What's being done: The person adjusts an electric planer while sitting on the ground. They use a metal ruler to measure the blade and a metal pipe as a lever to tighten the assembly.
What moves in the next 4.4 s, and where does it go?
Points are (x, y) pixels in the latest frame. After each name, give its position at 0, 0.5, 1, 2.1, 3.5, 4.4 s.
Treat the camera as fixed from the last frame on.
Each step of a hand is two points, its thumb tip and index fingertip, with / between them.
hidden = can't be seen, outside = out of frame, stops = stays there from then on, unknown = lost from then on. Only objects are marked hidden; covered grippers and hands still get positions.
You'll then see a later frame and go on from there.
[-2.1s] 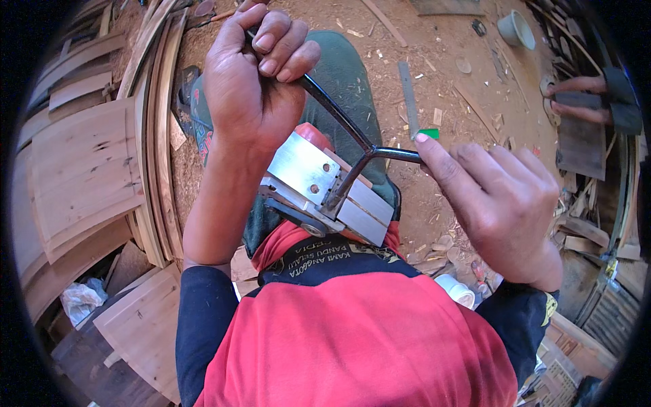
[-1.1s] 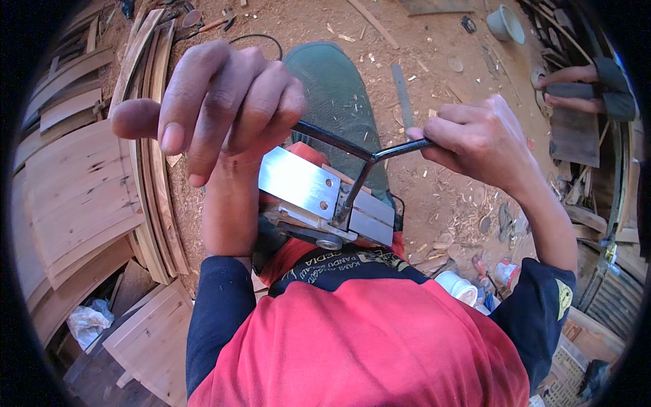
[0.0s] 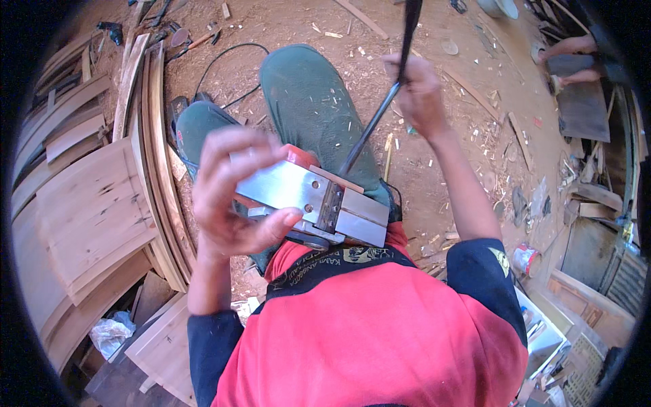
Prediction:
orange electric planer with silver sole: (305, 198) (298, 193) (299, 189) (294, 194) (301, 192) (289, 173)
black Y-shaped socket wrench: (399, 83) (404, 121) (387, 109) (367, 110) stops
left hand: (302, 230)/(276, 147) (300, 243)/(289, 208) (324, 242)/(316, 228) (332, 244)/(311, 233) (260, 229)/(290, 154) (306, 236)/(264, 181)
right hand: (394, 72)/(388, 58) (404, 132)/(406, 127) (392, 119)/(391, 112) (335, 191)/(339, 182) (361, 242)/(357, 171) (371, 162)/(330, 95)

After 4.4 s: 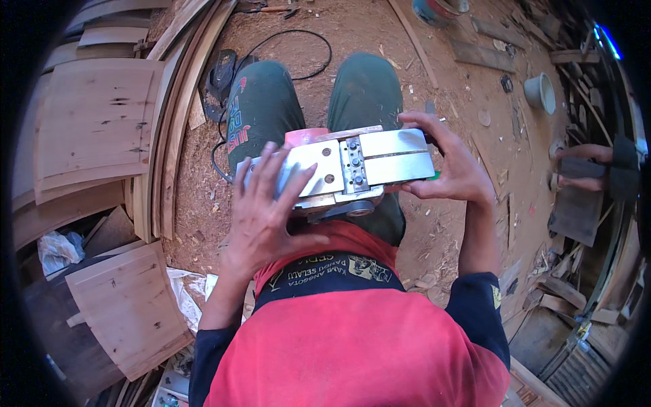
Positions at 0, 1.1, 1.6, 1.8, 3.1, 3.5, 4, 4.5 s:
orange electric planer with silver sole: (334, 168) (322, 177) (322, 175) stops
left hand: (316, 233)/(311, 163) (355, 224)/(351, 219) stops
right hand: (411, 189)/(402, 117) (371, 172)/(352, 171) (367, 176)/(350, 178) (369, 178)/(354, 178) (358, 141)/(347, 142) (357, 141)/(347, 141) (351, 151)/(342, 145) (355, 155)/(349, 149)

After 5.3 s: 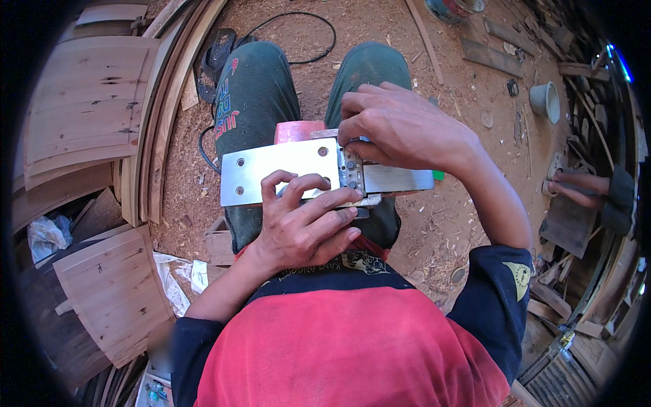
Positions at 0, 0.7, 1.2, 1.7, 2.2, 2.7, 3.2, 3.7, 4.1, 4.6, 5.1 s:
steel try square ruler with green handle: (438, 175) (438, 175) (438, 175) (438, 175) (438, 175) (438, 175) (449, 136) (534, 131) (396, 93) (341, 126) (340, 126)
left hand: (351, 229)/(346, 215) (351, 229)/(348, 215) (352, 231)/(349, 212) (347, 240)/(350, 214) (347, 235)/(349, 214) (351, 224)/(334, 219) (338, 223)/(316, 225) (344, 223)/(322, 218) (343, 218)/(352, 213) (348, 215)/(352, 209) (349, 215)/(352, 207)
right hand: (356, 147)/(351, 136) (354, 148)/(354, 138) (364, 189)/(356, 182) (357, 187)/(358, 176) (358, 187)/(353, 175) (438, 153)/(458, 162) (418, 168)/(443, 174) (477, 160)/(475, 160) (535, 107)/(515, 92) (453, 56)/(435, 54) (447, 59)/(429, 57)

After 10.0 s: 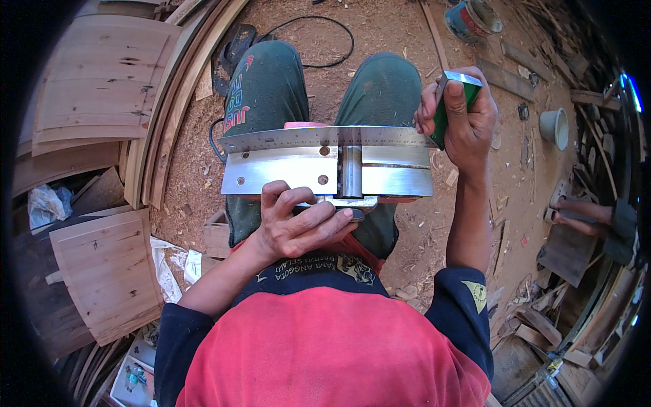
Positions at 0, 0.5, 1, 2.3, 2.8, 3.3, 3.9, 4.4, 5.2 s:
steel try square ruler with green handle: (345, 136) (345, 136) (346, 136) (346, 135) (347, 136) (347, 136) (348, 135) (337, 165) (337, 172)

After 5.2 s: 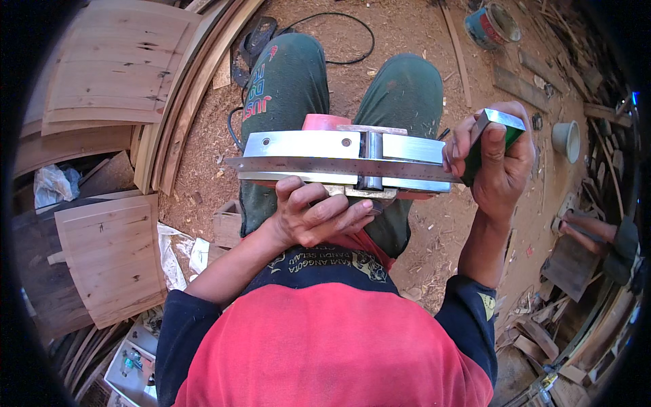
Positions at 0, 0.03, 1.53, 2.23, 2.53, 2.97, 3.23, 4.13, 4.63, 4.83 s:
steel try square ruler with green handle: (361, 167) (361, 167) (362, 168) (366, 169) (368, 170) (459, 91) (423, 125) hidden hidden hidden
left hand: (362, 213)/(368, 206) (362, 213)/(368, 206) (361, 211)/(368, 205) (358, 210)/(367, 205) (358, 212)/(366, 205) (358, 211)/(365, 207) (353, 212)/(364, 210) (363, 228)/(385, 209) stops

